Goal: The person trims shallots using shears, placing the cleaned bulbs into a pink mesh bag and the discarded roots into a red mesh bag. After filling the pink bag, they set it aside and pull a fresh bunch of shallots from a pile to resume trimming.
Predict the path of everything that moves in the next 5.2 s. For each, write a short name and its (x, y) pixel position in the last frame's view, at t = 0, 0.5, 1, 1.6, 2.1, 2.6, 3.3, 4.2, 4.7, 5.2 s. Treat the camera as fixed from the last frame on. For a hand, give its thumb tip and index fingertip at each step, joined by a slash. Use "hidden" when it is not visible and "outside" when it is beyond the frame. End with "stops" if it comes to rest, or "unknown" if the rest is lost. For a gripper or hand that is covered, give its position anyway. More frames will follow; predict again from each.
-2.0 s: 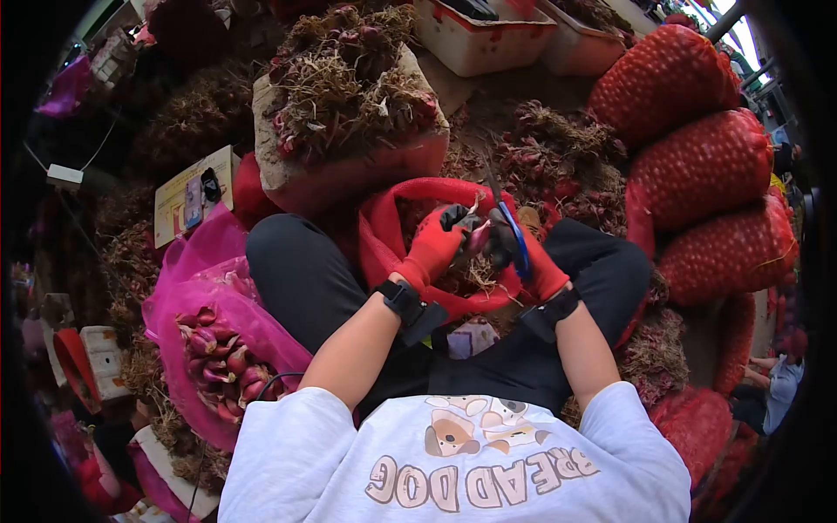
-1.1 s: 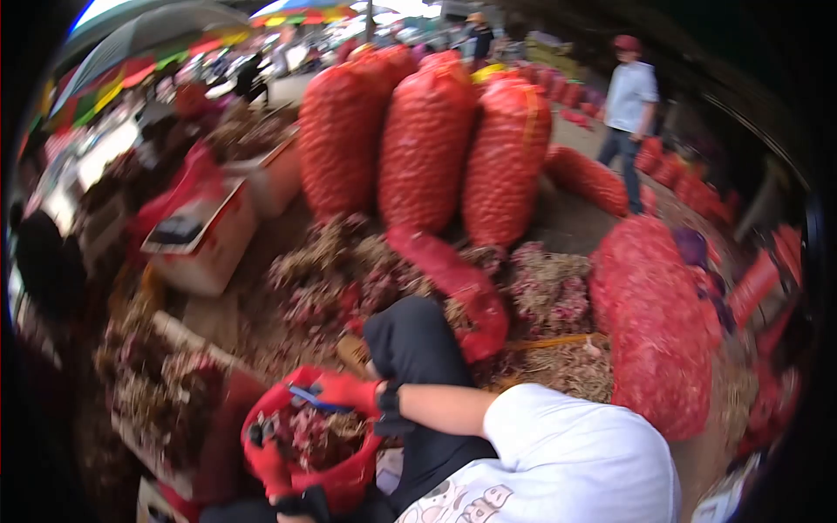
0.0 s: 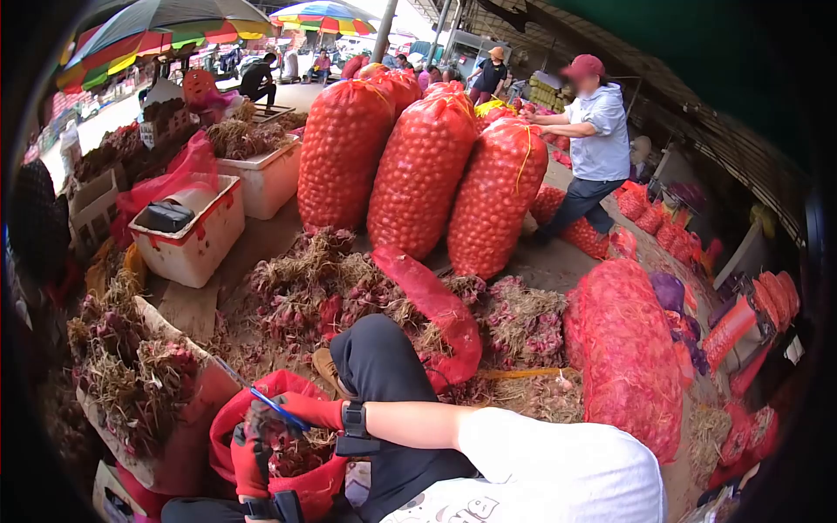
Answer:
blue-handled shears: (259, 395) (256, 408) (276, 380) (279, 391) (272, 398) (273, 393) (280, 386) (255, 389) (264, 390) (273, 434)
small cluster of red shallots: (258, 422) (263, 430) (259, 419) (269, 418) (258, 426) (269, 424) (205, 428) (255, 429) (242, 421) (215, 421)
left hand: (259, 434)/(257, 427) (265, 427)/(259, 411) (269, 434)/(266, 424) (260, 427)/(249, 409) (244, 424)/(262, 420) (287, 440)/(267, 422) (219, 429)/(220, 422) (277, 442)/(262, 421) (249, 432)/(243, 415) (204, 429)/(211, 419)
right hand: (264, 409)/(268, 418) (268, 427)/(261, 412) (276, 394)/(269, 406) (282, 397)/(274, 406) (271, 412)/(262, 409) (279, 407)/(272, 416) (278, 398)/(273, 401) (264, 411)/(257, 412) (267, 407)/(267, 401) (292, 452)/(291, 437)

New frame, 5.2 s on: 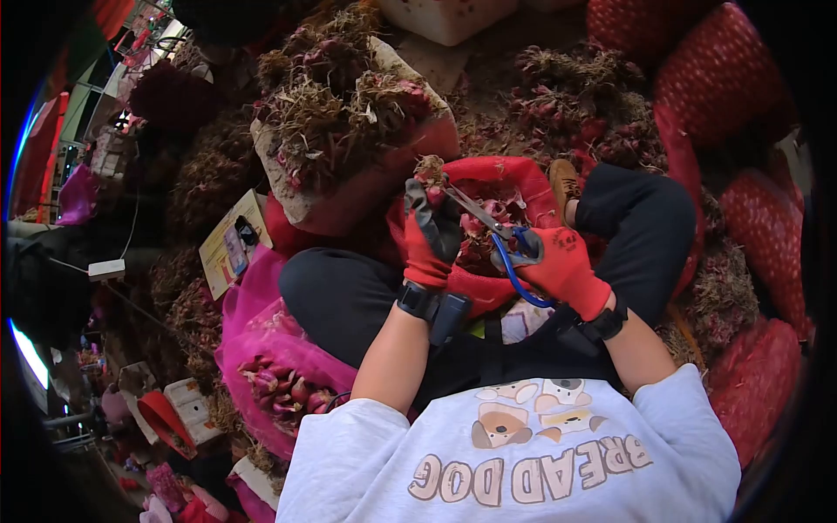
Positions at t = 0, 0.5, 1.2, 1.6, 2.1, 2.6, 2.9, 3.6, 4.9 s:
blue-handled shears: (496, 229) (492, 230) (515, 237) (508, 235) (511, 236) (512, 237) (514, 238) (530, 206) (525, 229)
small cluster of red shallots: (432, 182) (438, 184) (442, 195) (449, 197) (465, 203) (471, 208) (472, 213) (477, 212) (451, 200)
left hand: (412, 186)/(428, 177) (427, 190)/(430, 189) (429, 186)/(446, 188) (436, 186)/(459, 197) (450, 194)/(465, 207) (473, 228)/(468, 197) (473, 235)/(467, 200) (491, 220)/(490, 202) (432, 185)/(446, 190)
right hand: (505, 261)/(514, 243) (500, 262)/(517, 253) (516, 267)/(535, 252) (512, 266)/(532, 252) (516, 266)/(539, 247) (514, 253)/(533, 245) (516, 254)/(532, 254) (527, 230)/(515, 228) (528, 254)/(535, 241)

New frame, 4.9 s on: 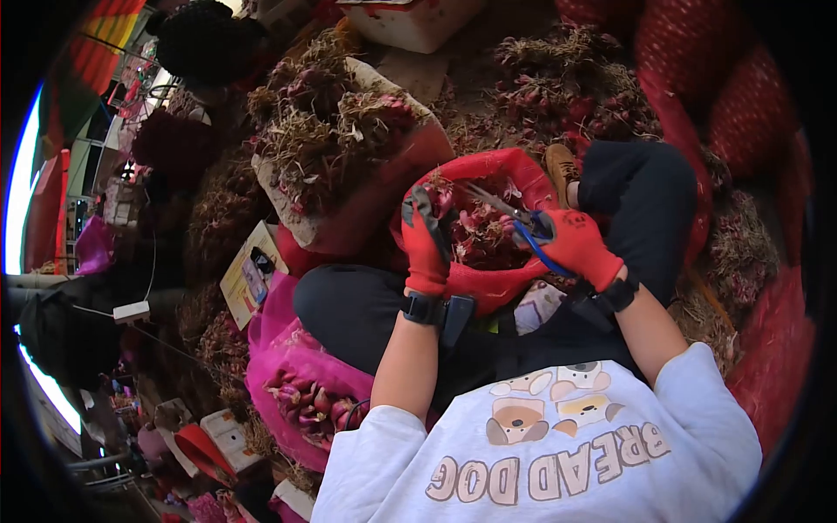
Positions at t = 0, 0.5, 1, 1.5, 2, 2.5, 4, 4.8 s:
blue-handled shears: (515, 216) (511, 223) (514, 233) (510, 227) (515, 221) (521, 221) (526, 215) (528, 210)
small cluster of red shallots: (438, 200) (451, 199) (453, 203) (450, 201) (466, 198) (476, 206) (460, 200) (460, 205)
left hand: (417, 189)/(432, 191) (427, 190)/(439, 186) (432, 191)/(448, 193) (431, 195)/(451, 187) (461, 209)/(462, 190) (474, 206)/(474, 198) (459, 214)/(454, 188) (465, 207)/(465, 183)
right hand: (520, 239)/(528, 226) (524, 244)/(526, 234) (525, 252)/(527, 241) (514, 255)/(518, 238) (518, 243)/(540, 233) (520, 245)/(528, 263) (531, 237)/(541, 227) (529, 235)/(526, 227)

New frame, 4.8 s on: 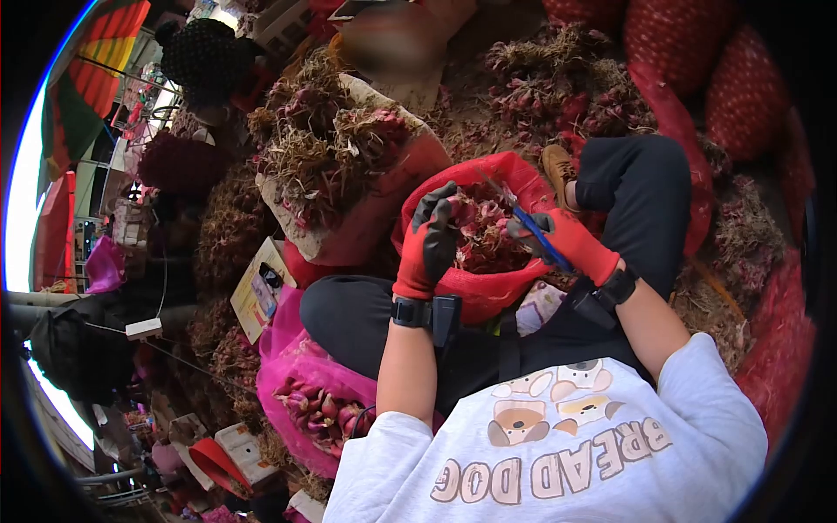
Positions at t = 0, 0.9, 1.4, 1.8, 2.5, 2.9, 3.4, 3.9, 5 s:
blue-handled shears: (518, 212) (495, 161) (501, 156) (486, 174) (506, 154) (513, 156) (503, 157) (508, 145) (492, 176)
small cluster of red shallots: (451, 212) (461, 197) (474, 204) (474, 211) (489, 201) (487, 198) (485, 192) (492, 183) (462, 204)
left hand: (456, 213)/(455, 190) (461, 212)/(465, 199) (468, 214)/(461, 193) (466, 223)/(467, 210) (484, 232)/(474, 201) (492, 235)/(488, 222) (478, 217)/(459, 186) (479, 225)/(474, 213) (472, 220)/(476, 201)
right hand: (520, 237)/(518, 229) (487, 190)/(479, 197) (491, 188)/(482, 184) (483, 203)/(478, 198) (501, 184)/(489, 186) (505, 171)/(494, 180) (496, 177)/(487, 188) (503, 175)/(491, 180) (480, 197)/(475, 184)

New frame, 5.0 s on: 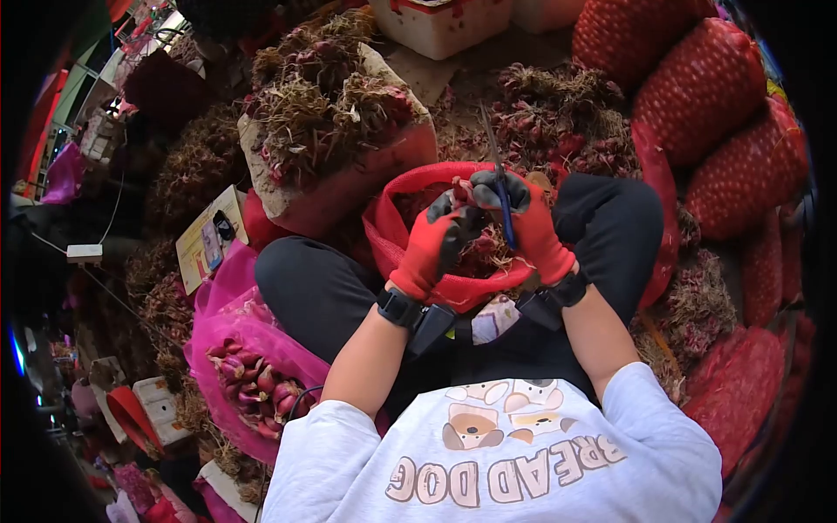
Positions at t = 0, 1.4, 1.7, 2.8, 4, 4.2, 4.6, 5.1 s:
blue-handled shears: (501, 179) (468, 202) (466, 203) (522, 159) (500, 178) (487, 189) (497, 184) (515, 166)
small cluster of red shallots: (462, 197) (453, 216) (451, 213) (475, 189) (469, 206) (464, 214) (471, 200) (467, 191)
left hand: (467, 215)/(474, 198) (456, 222)/(455, 219) (456, 222)/(461, 215) (451, 195)/(448, 173) (458, 207)/(459, 195) (459, 219)/(457, 214) (476, 227)/(470, 210) (467, 211)/(456, 194)
right hand: (484, 195)/(481, 182) (471, 218)/(476, 197) (462, 225)/(467, 205) (495, 181)/(482, 171) (480, 203)/(471, 195) (474, 218)/(470, 205) (485, 204)/(478, 196) (488, 194)/(483, 182)

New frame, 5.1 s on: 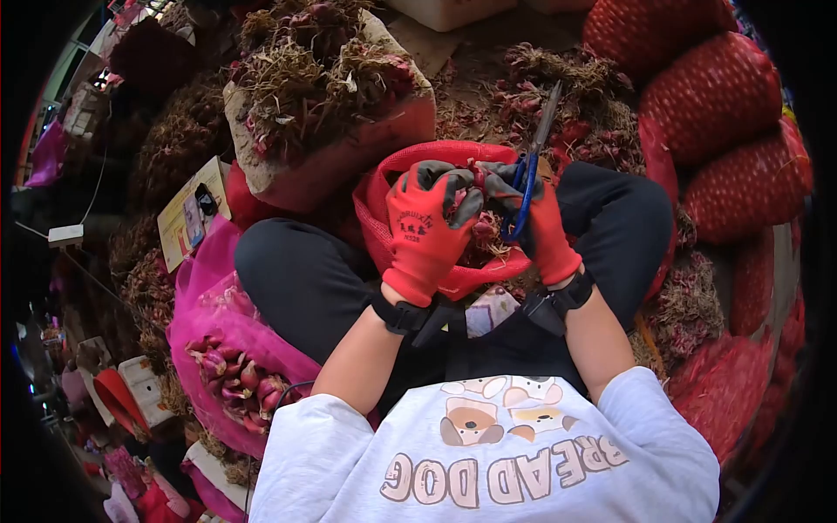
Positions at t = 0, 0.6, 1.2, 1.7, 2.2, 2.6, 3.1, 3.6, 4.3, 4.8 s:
blue-handled shears: (532, 157) (551, 160) (499, 156) (492, 183) (476, 179) (491, 169) (522, 161) (541, 154) (519, 198) (510, 205)
small cluster of red shallots: (476, 179) (497, 172) (460, 198) (462, 230) (470, 216) (474, 206) (481, 183) (485, 165) (476, 180) (481, 194)
left hand: (475, 202)/(464, 182) (475, 202)/(473, 175) (467, 226)/(454, 193) (462, 256)/(464, 212) (463, 252)/(468, 224) (459, 234)/(468, 213) (458, 226)/(460, 195) (457, 240)/(458, 211) (450, 206)/(446, 196) (475, 206)/(485, 182)
right hand: (500, 185)/(494, 170) (522, 179)/(512, 167) (488, 195)/(473, 195) (478, 221)/(472, 211) (466, 210)/(460, 211) (474, 191)/(468, 192) (503, 176)/(497, 173) (508, 177)/(504, 163) (491, 216)/(481, 195) (497, 212)/(484, 201)

